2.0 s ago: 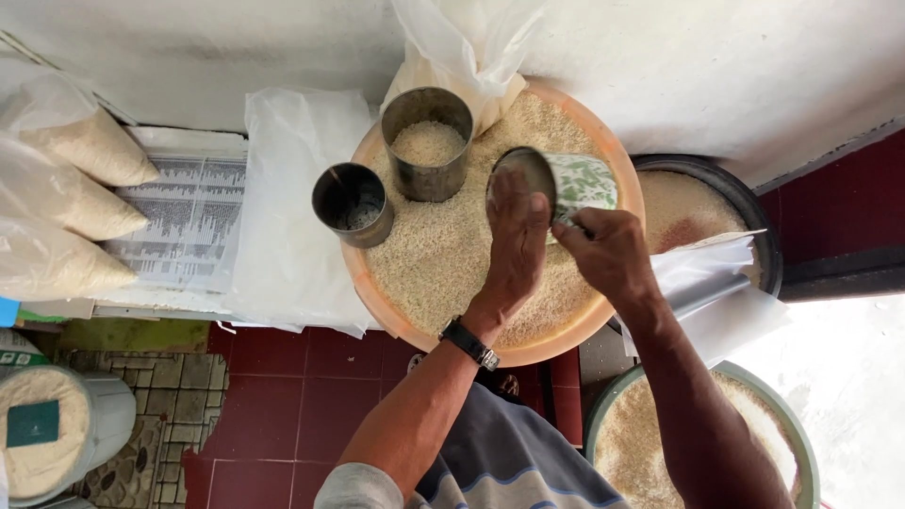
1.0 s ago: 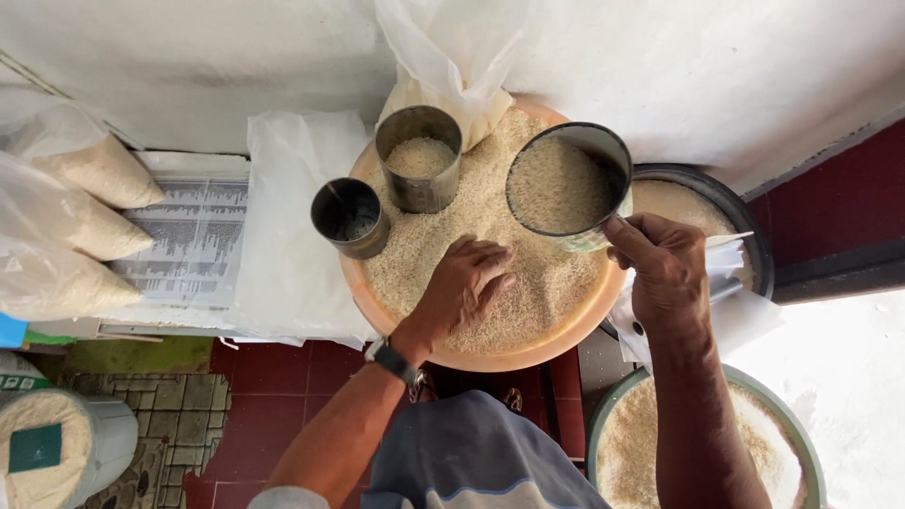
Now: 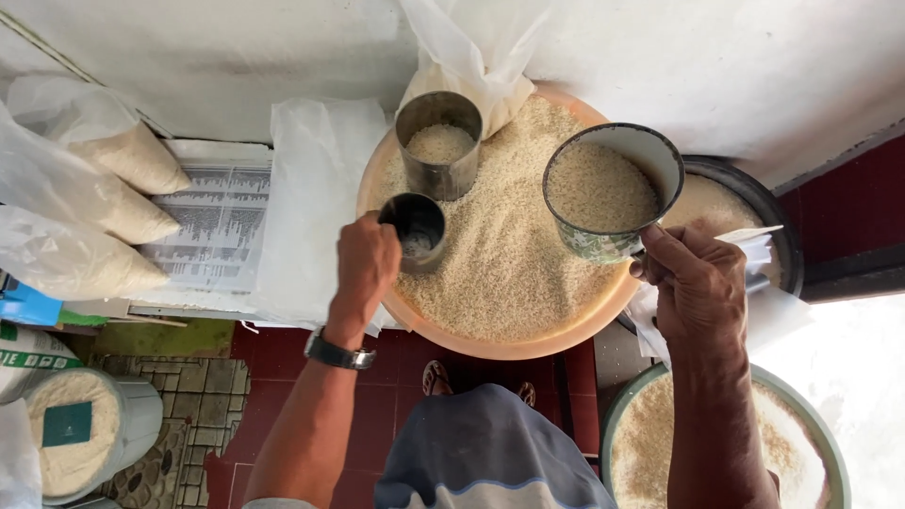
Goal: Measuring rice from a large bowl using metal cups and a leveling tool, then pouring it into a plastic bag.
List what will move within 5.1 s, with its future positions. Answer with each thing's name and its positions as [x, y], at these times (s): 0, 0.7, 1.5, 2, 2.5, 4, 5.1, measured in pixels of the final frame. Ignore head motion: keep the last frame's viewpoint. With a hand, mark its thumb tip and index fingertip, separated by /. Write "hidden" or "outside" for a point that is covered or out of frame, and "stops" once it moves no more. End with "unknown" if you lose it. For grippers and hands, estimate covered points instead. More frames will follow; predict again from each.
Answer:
green and white enamel mug: [611, 191] [572, 188] [568, 184] [563, 185] [556, 180] [567, 161] [562, 160]
small dark metal cup: [414, 230] [488, 233] stops
left hand: [395, 228]/[385, 250] [468, 248]/[458, 234] [467, 223]/[461, 220] [370, 239]/[360, 220] [379, 246]/[361, 213] [394, 238]/[367, 214] [392, 238]/[365, 213]
right hand: [643, 233]/[657, 268] [600, 225]/[611, 249] [575, 224]/[593, 243] [563, 225]/[585, 246] [558, 225]/[585, 251] [566, 221]/[588, 248] [555, 223]/[583, 256]

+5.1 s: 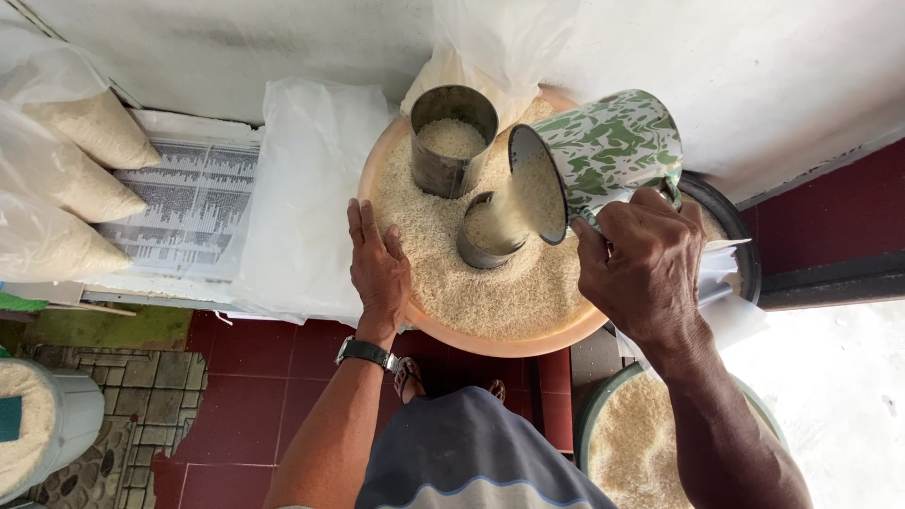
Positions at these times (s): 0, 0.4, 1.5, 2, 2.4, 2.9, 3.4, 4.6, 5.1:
green and white enamel mug: [595, 161] [605, 159] [595, 157] [568, 160] [578, 169] [632, 169] [629, 116] [606, 115] [606, 115]
gray leveling pipe: [713, 296] [713, 296] [713, 296] [713, 296] [713, 296] [713, 296] hidden [689, 301] [731, 245]
right hand: [583, 222]/[610, 255] [588, 222]/[615, 258] [579, 220]/[602, 255] [554, 226]/[577, 262] [566, 233]/[593, 269] [663, 208]/[691, 248] [652, 150]/[657, 176] [660, 307]/[658, 316] [654, 321]/[671, 309]

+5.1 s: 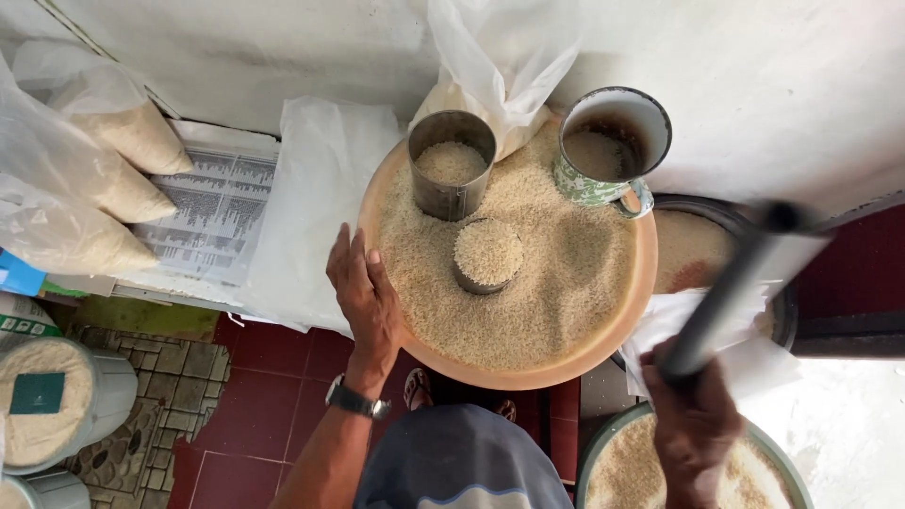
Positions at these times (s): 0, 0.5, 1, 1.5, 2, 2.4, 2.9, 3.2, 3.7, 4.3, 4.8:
small dark metal cup: [486, 256] [486, 256] [486, 256] [486, 256] [486, 256] [486, 256] [486, 256] [486, 256] [485, 254] [524, 215] [512, 154]
gray leveling pipe: [733, 294] [494, 302] [494, 285] [490, 246] [484, 227] [804, 258] [713, 349] [694, 348] stops
left hand: [376, 258]/[363, 232] [397, 271]/[418, 255] [405, 256]/[425, 259] [405, 221]/[421, 230] [410, 213]/[420, 221] [402, 238]/[410, 214] [390, 262]/[364, 241] [387, 264]/[367, 241] [388, 262]/[368, 241] [394, 263]/[372, 241] [390, 257]/[364, 237]
right hand: [642, 369]/[662, 358] [557, 335]/[563, 308] [558, 308]/[561, 282] [557, 267]/[556, 243] [558, 229]/[547, 211] [688, 301]/[715, 299] [673, 368]/[678, 356] [644, 316]/[688, 295] [444, 291]/[518, 227] [478, 235]/[556, 175] [475, 185]/[523, 112]

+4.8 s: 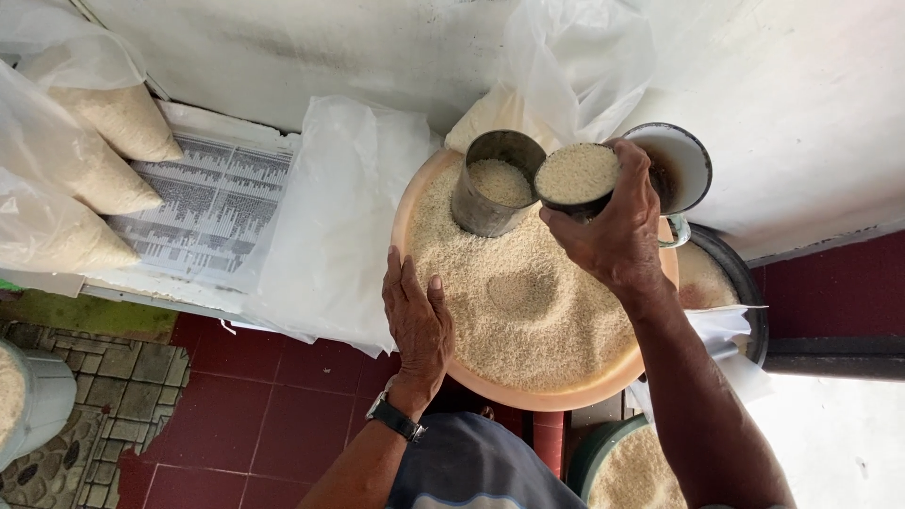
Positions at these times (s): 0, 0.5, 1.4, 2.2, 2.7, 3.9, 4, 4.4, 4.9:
small dark metal cup: [577, 184] [563, 172] [564, 169] [585, 156] [600, 148] [604, 118] [609, 112] [737, 183] [666, 282]
right hand: [544, 213]/[610, 149] [545, 210]/[580, 139] [560, 204]/[554, 138] [558, 182]/[545, 120] [581, 192]/[554, 126] [579, 170]/[542, 113] [561, 141]/[547, 113] [683, 196]/[771, 150] [642, 282]/[706, 269]

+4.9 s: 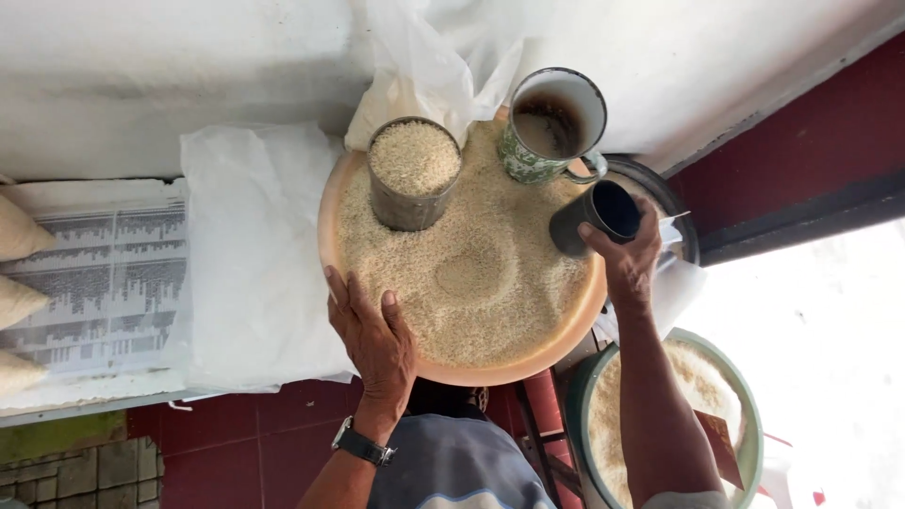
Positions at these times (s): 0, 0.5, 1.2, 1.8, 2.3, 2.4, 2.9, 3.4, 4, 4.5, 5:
large steel measuring cup: [413, 173] [413, 173] [413, 173] [413, 173] [413, 173] [413, 173] [413, 173] [415, 172] [456, 135] [490, 105] [511, 66]
open translucent plastic bag of rice: [431, 73] [431, 73] [431, 73] [418, 90] [408, 91] [405, 95] [413, 142] [411, 134] [443, 92] [431, 70] [414, 81]
left hand: [391, 295]/[354, 272] [386, 297]/[352, 274] [424, 46]/[380, 85] [377, 67]/[375, 82] [366, 75]/[369, 61] [368, 79]/[373, 60] [348, 121]/[370, 117] [349, 145]/[360, 131] [381, 78]/[392, 89] [384, 20]/[429, 84] [394, 38]/[437, 84]
right hand: [573, 228]/[626, 197] [602, 219]/[647, 199] [510, 72]/[510, 117] [484, 84]/[479, 102] [473, 82]/[470, 83] [456, 89]/[462, 87] [462, 178]/[459, 177] [389, 193]/[442, 131] [448, 134]/[493, 69] [488, 82]/[477, 36] [516, 9]/[481, 16]

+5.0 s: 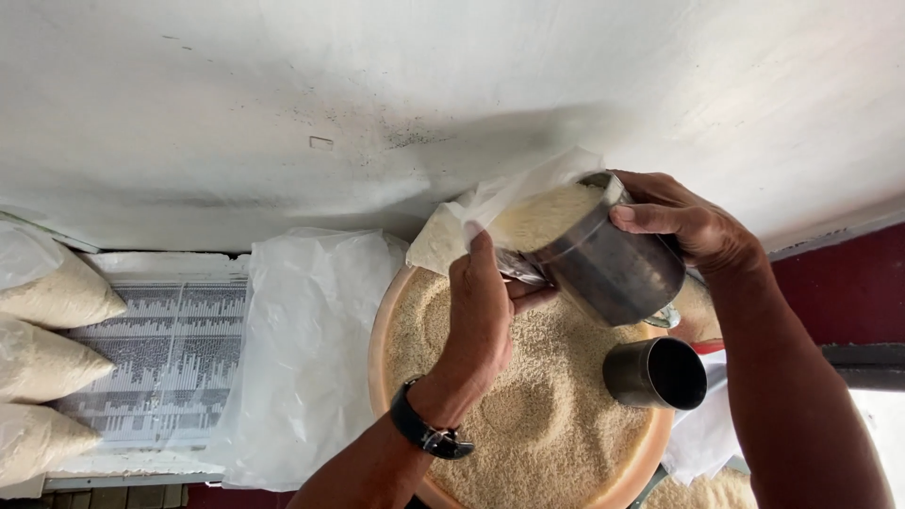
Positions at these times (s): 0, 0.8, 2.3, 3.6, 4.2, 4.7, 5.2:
large steel measuring cup: [594, 252] [603, 244] [604, 228] [649, 249] [677, 242] [630, 228] [638, 215]
open translucent plastic bag of rice: [484, 215] [486, 213] [497, 219] [496, 211] [525, 237] [502, 227] [514, 231]
left hand: [477, 226]/[513, 252] [523, 239]/[531, 249] [502, 246]/[493, 244] [543, 285]/[542, 282] [490, 292]/[481, 289] [468, 251]/[449, 231] [468, 206]/[458, 188]
right hand: [611, 223]/[568, 206] [610, 235]/[567, 180] [602, 199]/[658, 208] [690, 230]/[714, 229] [714, 239]/[746, 225] [600, 211]/[690, 197] [613, 193]/[716, 173]

